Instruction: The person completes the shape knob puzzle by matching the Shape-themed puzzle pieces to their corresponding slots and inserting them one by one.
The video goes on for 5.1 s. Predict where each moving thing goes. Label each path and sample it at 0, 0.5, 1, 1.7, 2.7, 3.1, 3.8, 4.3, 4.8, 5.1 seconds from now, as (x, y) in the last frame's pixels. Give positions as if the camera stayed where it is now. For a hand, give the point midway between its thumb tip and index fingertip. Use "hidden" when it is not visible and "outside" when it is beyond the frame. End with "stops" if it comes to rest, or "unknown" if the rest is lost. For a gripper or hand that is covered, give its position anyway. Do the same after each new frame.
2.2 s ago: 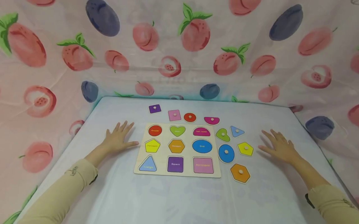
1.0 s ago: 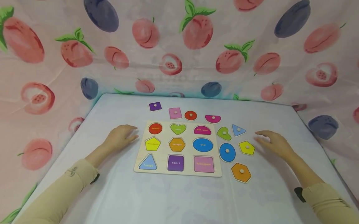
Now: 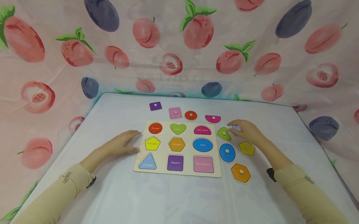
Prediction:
red circle puzzle piece: (191, 115) (191, 115) (191, 115) (191, 115) (190, 116) (191, 116) (190, 117) (186, 116) (182, 117) (177, 118)
left hand: (142, 141) (144, 149) stops
right hand: (229, 128) (215, 122) (201, 117) (191, 114) (191, 115) (193, 116) (191, 116) (187, 115) (183, 117) (177, 118)

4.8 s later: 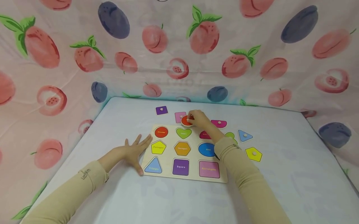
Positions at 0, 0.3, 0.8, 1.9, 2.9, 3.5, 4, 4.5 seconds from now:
red circle puzzle piece: (188, 121) (182, 122) (172, 126) (161, 131) stops
right hand: (188, 120) (183, 122) (172, 125) (161, 131) (163, 132) (165, 132) (170, 131) (177, 133)

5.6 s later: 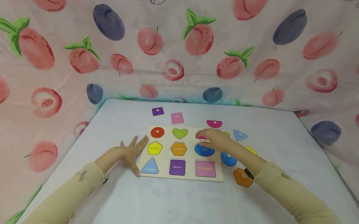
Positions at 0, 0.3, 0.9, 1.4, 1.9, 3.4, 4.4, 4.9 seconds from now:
green heart puzzle piece: (226, 136) (226, 136) (226, 136) (225, 138) (226, 138) (224, 136) (217, 133) (212, 132)
right hand: (199, 141) (210, 140) (224, 138) (226, 137) (226, 139) (226, 134) (219, 133) (214, 131)

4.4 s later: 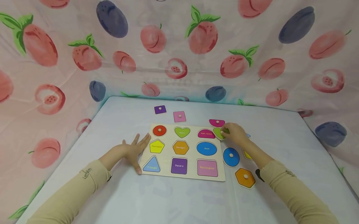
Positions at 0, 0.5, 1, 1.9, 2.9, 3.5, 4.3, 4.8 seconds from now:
green heart puzzle piece: (220, 133) (214, 132) (205, 129) (190, 129) (181, 131) stops
right hand: (222, 132) (217, 131) (207, 129) (192, 128) (183, 131) stops

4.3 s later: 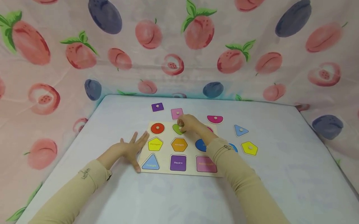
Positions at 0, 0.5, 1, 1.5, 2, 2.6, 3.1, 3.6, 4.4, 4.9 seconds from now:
right hand: (180, 127) (180, 127) (182, 126) (188, 124) (197, 123) (207, 121) (214, 119) (216, 119) stops

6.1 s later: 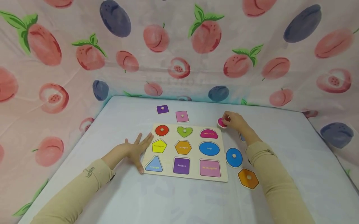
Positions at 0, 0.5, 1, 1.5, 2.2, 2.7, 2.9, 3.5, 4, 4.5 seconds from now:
magenta semicircle puzzle piece: (223, 123) (219, 123) (218, 124) (213, 127) (208, 133) stops
right hand: (224, 121) (221, 122) (219, 124) (213, 127) (208, 131) stops

